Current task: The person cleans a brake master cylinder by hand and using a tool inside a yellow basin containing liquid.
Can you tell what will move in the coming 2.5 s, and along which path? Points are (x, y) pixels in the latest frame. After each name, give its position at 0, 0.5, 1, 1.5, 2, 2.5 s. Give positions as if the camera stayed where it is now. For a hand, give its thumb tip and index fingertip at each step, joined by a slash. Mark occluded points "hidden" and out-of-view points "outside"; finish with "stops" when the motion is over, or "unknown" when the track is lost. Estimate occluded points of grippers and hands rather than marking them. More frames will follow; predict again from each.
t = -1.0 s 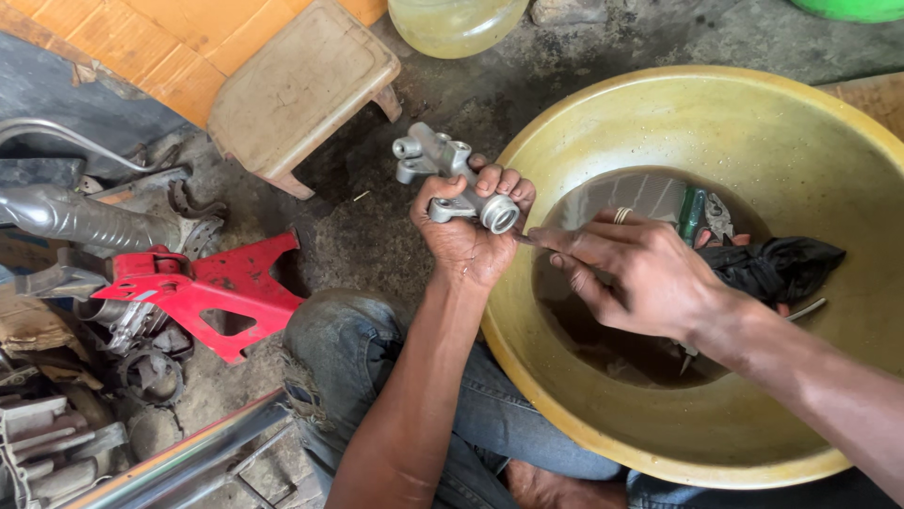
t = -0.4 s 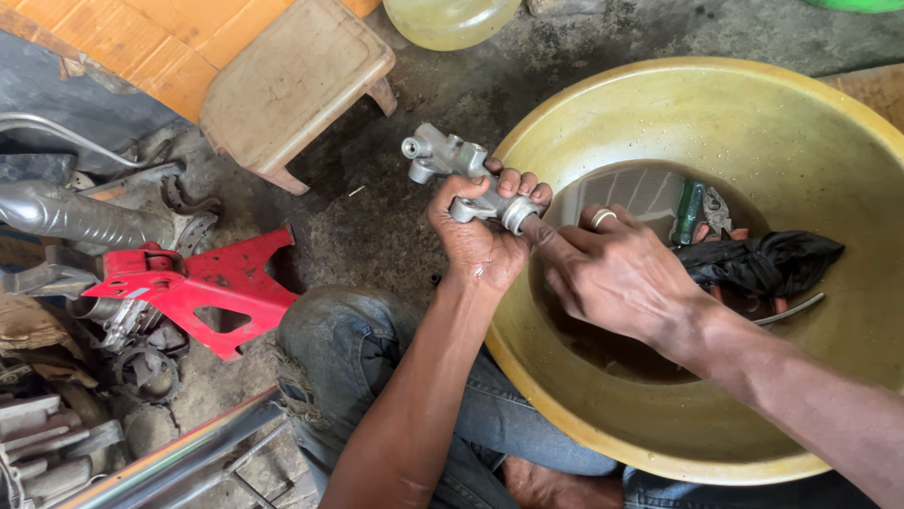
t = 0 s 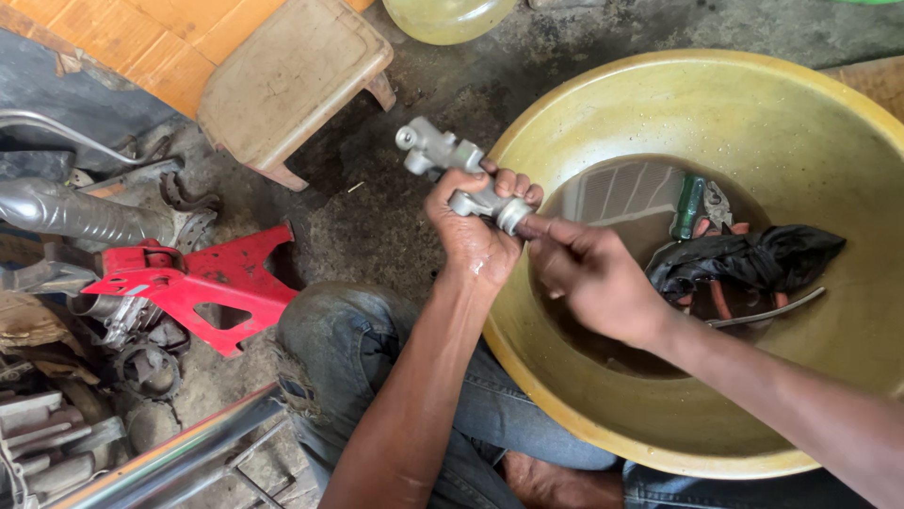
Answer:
thin metal tool: hidden hidden hidden hidden (575, 286) (581, 268)
left hand: (477, 177)/(485, 172) (487, 181)/(491, 175) (493, 186)/(498, 175) (497, 179)/(500, 170) (483, 178)/(488, 172) (481, 171)/(487, 162)
right hand: (540, 256)/(515, 230) (586, 255)/(529, 218) (579, 252)/(531, 215) (561, 267)/(527, 239) (546, 264)/(522, 234) (554, 250)/(530, 221)

